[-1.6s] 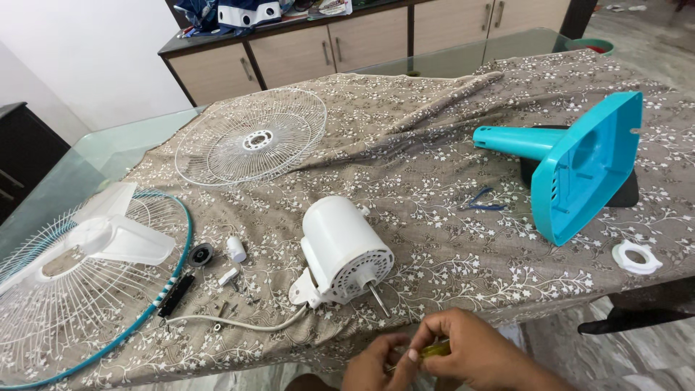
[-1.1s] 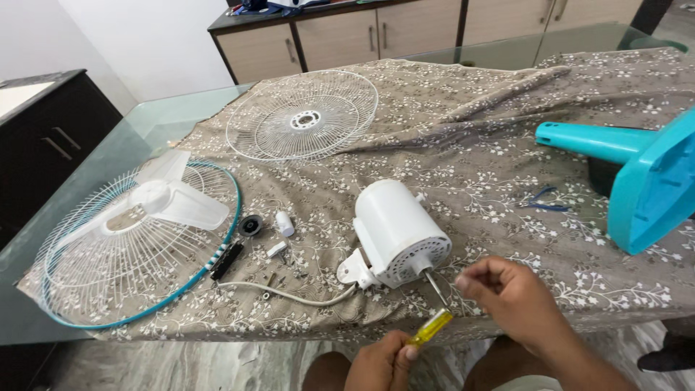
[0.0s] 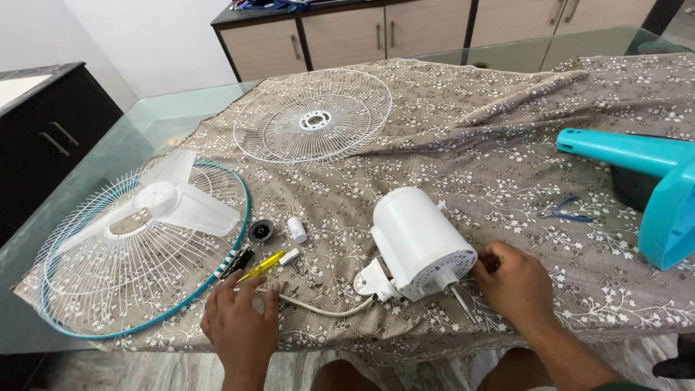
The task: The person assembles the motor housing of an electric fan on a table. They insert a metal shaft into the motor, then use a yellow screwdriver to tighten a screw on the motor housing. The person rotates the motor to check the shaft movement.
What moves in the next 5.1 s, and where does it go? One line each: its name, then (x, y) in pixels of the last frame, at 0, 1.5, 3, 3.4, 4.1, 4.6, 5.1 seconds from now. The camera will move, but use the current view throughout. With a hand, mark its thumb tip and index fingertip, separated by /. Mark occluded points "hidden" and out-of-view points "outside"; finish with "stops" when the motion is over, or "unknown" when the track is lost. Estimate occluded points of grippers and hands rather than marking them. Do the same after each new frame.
white fan motor with cord: (421, 242) (414, 239) (365, 196) (373, 171) (386, 191) (384, 200) (390, 201)
left hand: (272, 290)/(259, 281) outside/(438, 371) (369, 189)/(357, 186) (352, 162)/(346, 171) (367, 231)/(361, 225) (361, 253)/(353, 245) (403, 275)/(382, 268)
right hand: (472, 264)/(481, 258) (436, 366)/(425, 358) (517, 281)/(524, 275) (534, 242)/(542, 241) (550, 243)/(550, 233) (555, 250)/(558, 236) (591, 251)/(583, 228)

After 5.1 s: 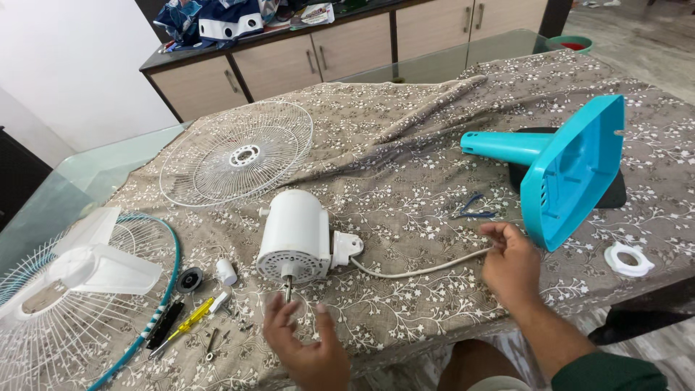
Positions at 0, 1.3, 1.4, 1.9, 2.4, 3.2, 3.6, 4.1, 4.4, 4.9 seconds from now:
white fan motor with cord: (296, 237) (296, 238) (297, 238) (295, 241) (294, 242) (292, 242) (295, 240) (279, 240) stops
left hand: (318, 308)/(297, 305) (371, 276)/(372, 274) (372, 276)/(371, 275) (377, 283)/(374, 271) (375, 282)/(374, 279) (362, 291)/(357, 283) (280, 267)/(230, 267) (267, 260)/(254, 243) (262, 263)/(251, 250) (282, 268)/(256, 248)
right hand: (493, 247)/(482, 228) (512, 262)/(511, 260) (517, 260)/(516, 258) (512, 256)/(510, 254) (492, 277)/(492, 268) (499, 270)/(500, 254) (415, 287)/(423, 261) (347, 277)/(349, 238) (347, 277)/(354, 235) (371, 255)/(387, 228)

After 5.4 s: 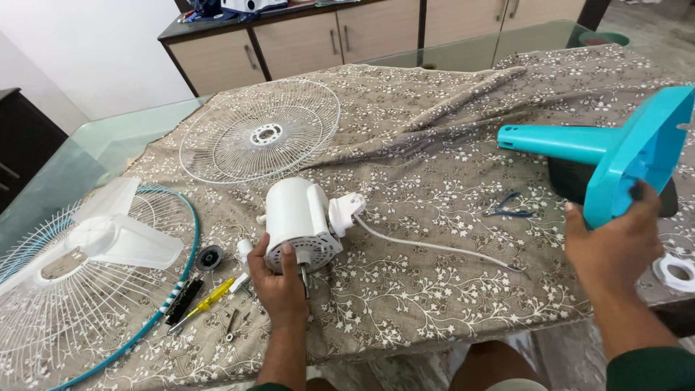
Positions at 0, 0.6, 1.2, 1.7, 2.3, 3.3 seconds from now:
small blue-handled pliers: (506, 209) (501, 206) (608, 224) (651, 238) (680, 244) (292, 308)
white plastic ring nut: (678, 273) (678, 273) (678, 273) (656, 259) (677, 264) (296, 349)
left hand: (286, 245)/(268, 236) (288, 244)/(270, 236) (289, 244)/(271, 235) (290, 247)/(271, 237) (303, 246)/(285, 230) (297, 363)/(300, 335)
right hand: (572, 208)/(654, 183) (509, 222)/(505, 207) (605, 245)/(603, 245) (638, 255)/(655, 257) (635, 255)/(656, 265) (283, 333)/(308, 337)

